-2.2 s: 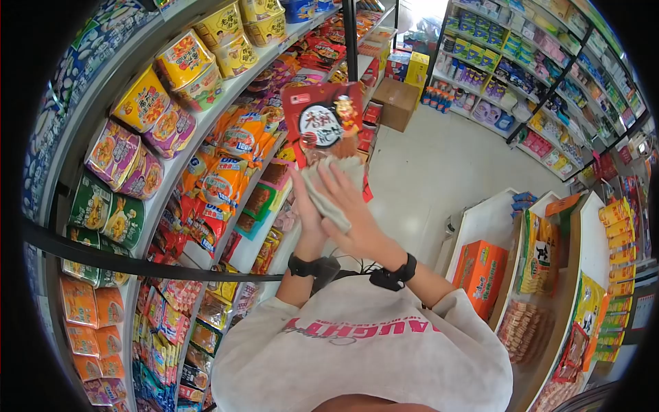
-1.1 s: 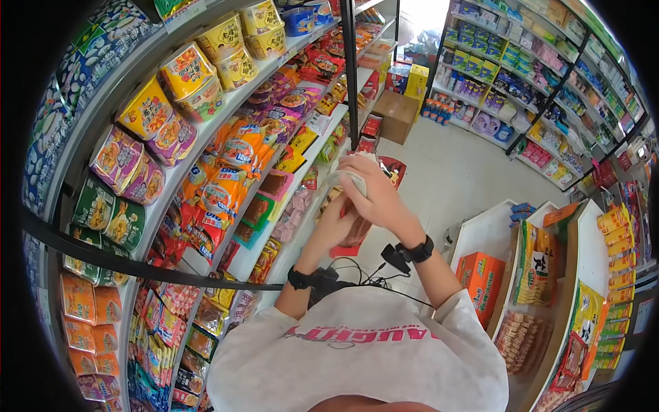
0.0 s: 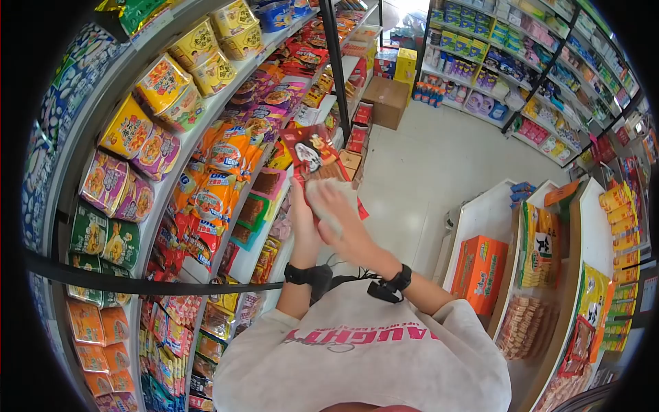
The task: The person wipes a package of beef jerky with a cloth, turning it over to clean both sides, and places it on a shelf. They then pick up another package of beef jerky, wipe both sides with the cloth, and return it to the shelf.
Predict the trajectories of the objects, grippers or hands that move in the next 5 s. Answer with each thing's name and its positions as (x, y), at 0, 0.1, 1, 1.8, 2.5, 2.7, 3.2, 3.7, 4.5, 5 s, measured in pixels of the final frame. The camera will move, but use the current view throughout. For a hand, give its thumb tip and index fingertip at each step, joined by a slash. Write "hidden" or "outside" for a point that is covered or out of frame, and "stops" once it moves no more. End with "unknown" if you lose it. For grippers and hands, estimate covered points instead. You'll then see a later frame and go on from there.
red beef jerky package: (323, 175) (325, 171) (317, 169) (311, 177) (337, 188) (343, 192) (353, 197) (337, 192) (322, 196) (304, 172)
pale gray cloth: (329, 203) (332, 205) (375, 213) (327, 185) (362, 168) (371, 170) (399, 141) (312, 166) (315, 168) (355, 158)
left hand: (293, 181)/(316, 173) (289, 180)/(312, 175) (286, 179)/(288, 168) (273, 196)/(302, 170) (312, 188)/(332, 188) (321, 191)/(329, 186) (335, 197)/(350, 195) (306, 187)/(318, 173) (296, 182)/(322, 170) (263, 179)/(295, 163)
right hand: (321, 224)/(315, 195) (318, 229)/(310, 199) (349, 208)/(350, 182) (318, 207)/(312, 170) (349, 155)/(349, 147) (358, 158)/(361, 156) (406, 136)/(399, 126) (304, 189)/(292, 158) (313, 188)/(311, 150) (349, 164)/(349, 147)

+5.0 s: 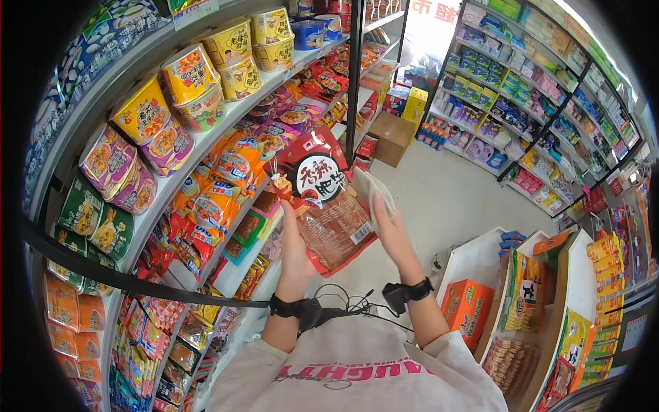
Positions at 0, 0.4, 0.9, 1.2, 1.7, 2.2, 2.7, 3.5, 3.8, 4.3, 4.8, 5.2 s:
red beef jerky package: (324, 201) (341, 178) (339, 200) (324, 196) (348, 179) (353, 204) (387, 222) (323, 227) (309, 223) (278, 225) (291, 225) (358, 230)
pale gray cloth: (375, 196) (387, 212) (376, 195) (371, 200) (390, 218) (398, 231) (432, 231) (361, 229) (347, 230) (310, 226) (329, 235) (393, 242)
left hand: (283, 201)/(315, 190) (319, 210)/(308, 191) (323, 210)/(351, 200) (306, 206)/(333, 193) (341, 214)/(320, 189) (342, 211)/(345, 201) (403, 258)/(405, 235) (350, 240)/(339, 224) (336, 240)/(324, 222) (300, 241)/(294, 224) (315, 244)/(307, 222) (380, 257)/(376, 234)
right hand: (370, 201)/(369, 183) (371, 230)/(380, 201) (359, 217)/(375, 181) (357, 218)/(368, 187) (379, 234)/(385, 213) (387, 229)/(383, 227) (411, 247)/(424, 220) (586, 374)/(593, 346) outside/(551, 395) outside outside outside

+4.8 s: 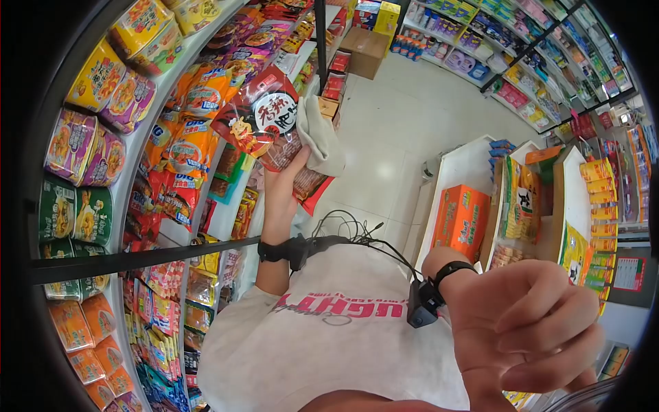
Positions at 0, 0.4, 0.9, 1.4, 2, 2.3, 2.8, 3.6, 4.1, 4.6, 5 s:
red beef jerky package: (276, 135) (357, 127) (436, 145) (443, 153) (420, 145) (383, 127) (337, 128) (422, 161) (522, 217) (538, 234) (537, 215)
pale gray cloth: (320, 137) (391, 137) (455, 157) (456, 161) (445, 175) (387, 167) (327, 121) (456, 188) (522, 245) (551, 242) (557, 232)
left hand: (306, 149)/(293, 129) (381, 153)/(371, 129) (423, 148)/(432, 142) (422, 142)/(434, 139) (393, 130)/(382, 118) (336, 119)/(370, 113) (305, 121)/(324, 110) (389, 123)/(408, 124) (508, 182)/(499, 167) (537, 222)/(536, 223) (535, 200)/(538, 205)
right hand: outside/(518, 403) (526, 319)/(551, 317) (442, 176)/(466, 150) (443, 180)/(460, 151) (429, 173)/(431, 152) (375, 189)/(388, 146) (318, 141)/(322, 99) (448, 181)/(437, 172) (515, 237)/(520, 224) (546, 243)/(558, 236) (553, 233)/(566, 229)

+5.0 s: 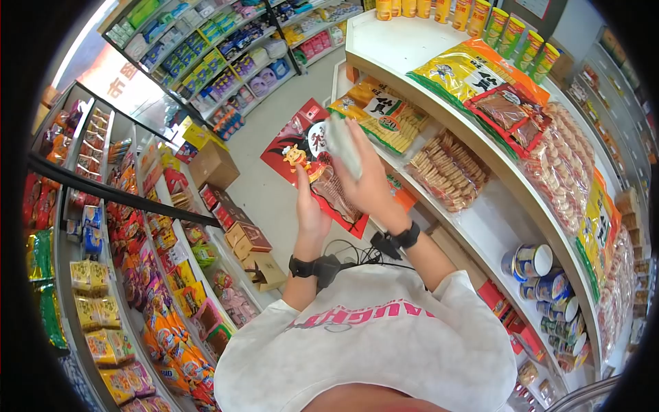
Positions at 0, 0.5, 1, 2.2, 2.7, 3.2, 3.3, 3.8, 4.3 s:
red beef jerky package: (318, 166) (337, 131) (304, 157) (400, 157) (481, 126) (501, 109) (498, 103) stops
pale gray cloth: (343, 146) (360, 153) (269, 192) (444, 186) (517, 176) (519, 106) (509, 114) (504, 114) (512, 112)
left hand: (292, 169)/(314, 154) (291, 166)/(287, 154) (247, 176)/(277, 159) (374, 190)/(380, 168) (457, 138)/(458, 132) (492, 123)/(489, 111) (486, 119)/(484, 104) (462, 128)/(460, 122) (201, 197)/(220, 170)
right hand: (338, 157)/(351, 125) (329, 168)/(343, 150) (266, 209)/(259, 175) (417, 177)/(429, 152) (503, 160)/(504, 152) (509, 109)/(521, 104) (496, 113)/(507, 100) (494, 115)/(504, 103) (504, 110)/(515, 100)

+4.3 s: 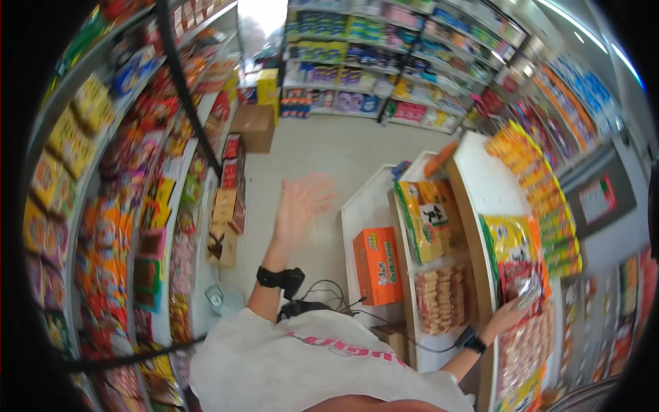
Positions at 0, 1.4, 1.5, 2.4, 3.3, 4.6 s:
pale gray cloth: (527, 299) (322, 256) (305, 261) (165, 320) (147, 311) (165, 322)
left hand: (283, 178)/(314, 170) (195, 327)/(203, 320) (186, 329)/(194, 322) (147, 343)/(150, 336) (146, 337)/(147, 333) (148, 348)/(150, 336)
right hand: (524, 294)/(535, 292) (333, 242)/(324, 240) (312, 247)/(308, 245) (150, 311)/(153, 314) (144, 306)/(146, 304) (150, 309)/(155, 309)

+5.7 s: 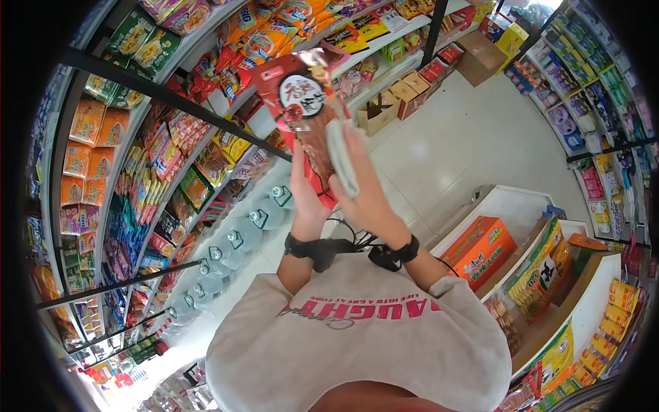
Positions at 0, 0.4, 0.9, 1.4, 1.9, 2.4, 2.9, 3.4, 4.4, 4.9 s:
pale gray cloth: (343, 158) (319, 146) (201, 166) (210, 177) (364, 185) (404, 234) (391, 256) (334, 242) (357, 249) (347, 254)
red beef jerky package: (307, 122) (285, 139) (242, 159) (253, 210) (280, 220) (327, 223) (370, 210) (358, 213) (373, 207) (365, 196)
left hand: (289, 146)/(312, 129) (259, 163)/(297, 138) (227, 180)/(249, 158) (254, 214)/(256, 178) (267, 229)/(264, 185) (309, 230)/(321, 209) (328, 243)/(324, 180) (312, 200)/(362, 189) (336, 188)/(376, 186) (327, 178)/(370, 181)
right hand: (332, 179)/(341, 138) (306, 171)/(314, 124) (206, 188)/(192, 157) (207, 187)/(211, 163) (367, 151)/(359, 161) (375, 218)/(385, 201) (361, 247)/(368, 228) (318, 260)/(333, 219) (340, 265)/(345, 235) (335, 268)/(342, 238)

